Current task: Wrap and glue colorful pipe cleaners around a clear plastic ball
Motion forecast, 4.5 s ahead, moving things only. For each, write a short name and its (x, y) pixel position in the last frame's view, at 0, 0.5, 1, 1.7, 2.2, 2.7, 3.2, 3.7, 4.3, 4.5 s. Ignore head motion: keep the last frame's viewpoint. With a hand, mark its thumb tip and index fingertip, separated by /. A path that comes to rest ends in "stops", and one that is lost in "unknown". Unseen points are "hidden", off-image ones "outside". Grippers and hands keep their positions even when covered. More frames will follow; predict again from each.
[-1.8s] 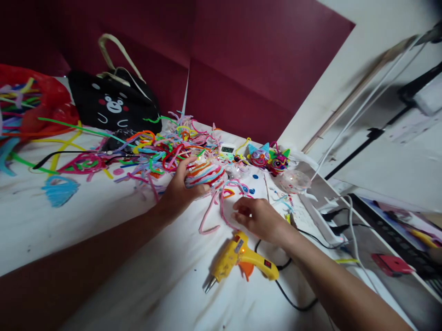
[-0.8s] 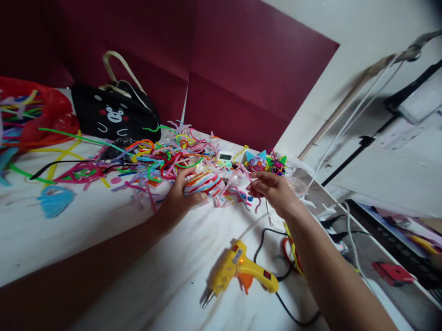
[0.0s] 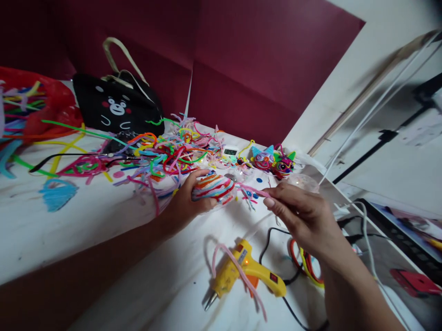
plastic ball wrapped in colorful pipe cleaners: (213, 188) (217, 191) (219, 194) (220, 196) (221, 196) (220, 199) (220, 198) (220, 200) (222, 202) (222, 203)
pink pipe cleaner: (252, 189) (238, 204) (236, 209) (236, 210) (236, 210) (236, 210) (239, 207) (244, 203) (245, 206) (246, 206)
left hand: (218, 200)/(211, 174) (222, 205)/(214, 176) (222, 210)/(215, 178) (222, 212)/(218, 181) (224, 213)/(219, 183) (224, 214)/(221, 185) (221, 215)/(222, 185) (220, 215)/(222, 183) (218, 220)/(224, 184) (218, 224)/(225, 185)
right hand: (266, 201)/(261, 205) (252, 211)/(250, 212) (246, 214)/(246, 216) (243, 213)/(244, 214) (242, 210)/(244, 213) (240, 212)/(240, 213) (241, 209)/(243, 212) (243, 207)/(246, 211) (243, 210)/(247, 213) (242, 214)/(249, 213)

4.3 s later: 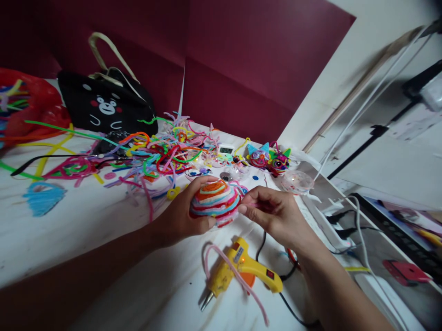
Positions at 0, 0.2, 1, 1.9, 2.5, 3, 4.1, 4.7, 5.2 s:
plastic ball wrapped in colorful pipe cleaners: (216, 201) (216, 203) (217, 203) (220, 206) (220, 204) (220, 206) (221, 200) (221, 191) (213, 194)
pink pipe cleaner: (239, 204) (239, 204) (243, 201) (248, 198) (237, 188) (232, 194) (231, 194) (231, 200) (233, 204)
left hand: (212, 219)/(218, 183) (212, 223)/(219, 184) (213, 226)/(221, 185) (213, 230)/(222, 182) (212, 222)/(221, 180) (213, 220)/(224, 188) (214, 214)/(218, 179) (212, 200)/(211, 180) (221, 211)/(212, 179)
right hand: (237, 208)/(241, 212) (235, 213)/(243, 211) (240, 221)/(250, 207) (247, 224)/(254, 209) (244, 209)/(238, 194) (244, 205)/(237, 196) (244, 201)/(236, 194) (235, 198)/(236, 186) (223, 207)/(228, 191)

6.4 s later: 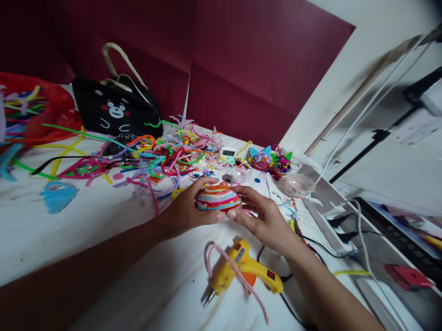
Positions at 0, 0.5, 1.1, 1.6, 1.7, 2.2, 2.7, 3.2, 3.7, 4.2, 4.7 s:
plastic ball wrapped in colorful pipe cleaners: (218, 199) (225, 198) (228, 198) (227, 199) (227, 199) (226, 201) (221, 201) (217, 198) (218, 198) (219, 199) (216, 203)
pink pipe cleaner: (238, 211) (231, 207) (229, 205) (232, 205) (232, 206) (232, 206) (233, 200) (228, 200) stops
left hand: (224, 215)/(218, 185) (224, 212)/(223, 187) (221, 209)/(226, 187) (223, 212)/(228, 187) (223, 210)/(229, 188) (222, 209)/(224, 189) (221, 205)/(224, 186) (221, 205)/(222, 185) unknown
right hand: (228, 213)/(228, 189) (240, 205)/(236, 190) (246, 203)/(240, 189) (248, 201)/(240, 187) (247, 200)/(241, 187) (247, 199)/(239, 189) (242, 201)/(240, 189) (242, 209)/(227, 206) (249, 205)/(230, 200) (250, 204)/(232, 199) (252, 207)/(230, 203)

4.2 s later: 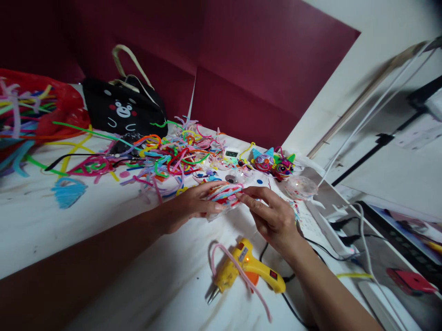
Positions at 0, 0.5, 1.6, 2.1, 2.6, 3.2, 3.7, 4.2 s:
plastic ball wrapped in colorful pipe cleaners: (224, 199) (221, 203) (240, 186) (237, 190) (238, 183) (234, 180) (233, 178) (232, 173)
yellow hot glue gun: (244, 264) (244, 264) (244, 264) (244, 264) (244, 264) (239, 262) (251, 245) (273, 211)
pink pipe cleaner: (233, 197) (233, 197) (250, 177) (246, 176) (255, 170) (251, 166) (252, 162) (251, 157)
bent pink pipe cleaner: (239, 268) (239, 268) (239, 268) (239, 268) (239, 268) (239, 268) (253, 249) (260, 205)
left hand: (225, 207)/(229, 184) (224, 211)/(228, 184) (240, 193)/(251, 181) (237, 194)/(248, 185) (240, 185)/(248, 177) (236, 179)/(243, 170) (236, 176)/(241, 167) (235, 171)/(241, 162)
right hand: (255, 205)/(237, 198) (257, 207)/(236, 203) (265, 192)/(252, 180) (260, 193)/(246, 182) (269, 197)/(261, 183) (266, 274)/(258, 268) (278, 249)/(270, 250) (288, 226)/(286, 211)

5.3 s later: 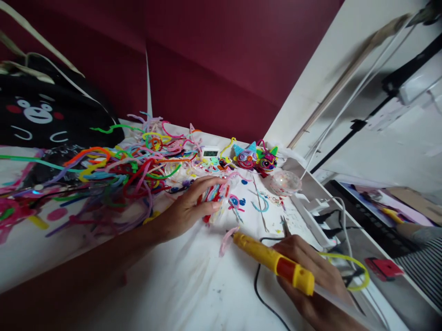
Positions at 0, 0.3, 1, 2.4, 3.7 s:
yellow hot glue gun: (276, 262) (288, 254) (297, 257) (286, 257) (287, 256)
pink pipe cleaner: hidden hidden (237, 180) (241, 185) (242, 188)
bent pink pipe cleaner: (227, 239) (230, 264) (221, 285) stops
right hand: (280, 270)/(271, 262) (291, 270)/(283, 271) (280, 263)/(276, 245) (272, 260)/(270, 247) (273, 264)/(272, 247)

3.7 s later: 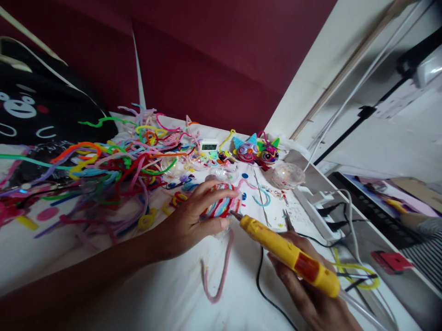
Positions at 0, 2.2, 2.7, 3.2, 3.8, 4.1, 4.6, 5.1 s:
plastic ball wrapped in colorful pipe cleaners: (221, 206) (222, 211) (213, 197) (217, 203) (222, 205) (221, 208) (220, 207) (219, 205)
yellow hot glue gun: (291, 256) (305, 247) (275, 258) (218, 309) (219, 314) stops
pink pipe cleaner: (242, 183) (245, 186) (236, 174) (239, 178) (244, 189) (243, 190) (243, 187) (241, 183)
left hand: (224, 219)/(235, 200) (224, 222)/(236, 201) (219, 203)/(228, 182) (220, 208)/(231, 187) (222, 218)/(238, 198) (224, 221)/(241, 202) (220, 219)/(239, 201) (220, 218)/(237, 198)
right hand: (276, 262)/(275, 245) (282, 257)/(280, 242) (273, 285)/(279, 284) outside/(228, 311) (254, 219)/(236, 209) (254, 221)/(235, 210) (250, 222)/(232, 210) (249, 221)/(231, 208)

